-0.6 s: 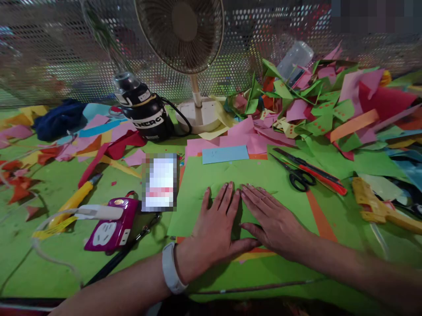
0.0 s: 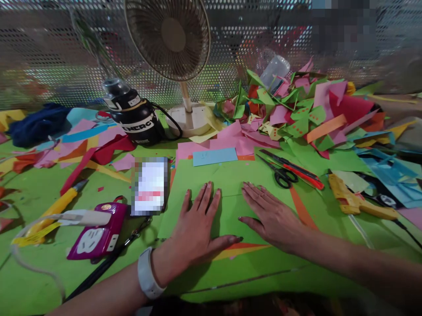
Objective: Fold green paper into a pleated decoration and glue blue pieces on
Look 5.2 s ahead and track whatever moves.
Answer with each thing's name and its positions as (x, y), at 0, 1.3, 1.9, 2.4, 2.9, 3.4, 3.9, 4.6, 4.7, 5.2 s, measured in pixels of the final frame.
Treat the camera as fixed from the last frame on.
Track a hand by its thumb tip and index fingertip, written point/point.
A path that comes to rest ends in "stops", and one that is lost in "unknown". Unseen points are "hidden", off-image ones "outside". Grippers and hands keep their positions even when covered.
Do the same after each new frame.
left hand: (237, 240)/(220, 192) (227, 242)/(213, 190) (224, 215)/(211, 195) (234, 200)/(211, 210) (205, 205)/(179, 215) (212, 195)/(213, 195) (218, 197)/(221, 197) (218, 197)/(220, 197) (218, 196)/(219, 198) (234, 211)/(232, 189)
right hand: (241, 219)/(240, 191) (255, 196)/(279, 201) (221, 199)/(245, 200) (221, 199)/(244, 199) (223, 198)/(246, 201) (235, 190)/(244, 188) (241, 190)/(247, 189) (239, 195)/(242, 196) (238, 195)/(242, 196) (236, 188)/(240, 192)

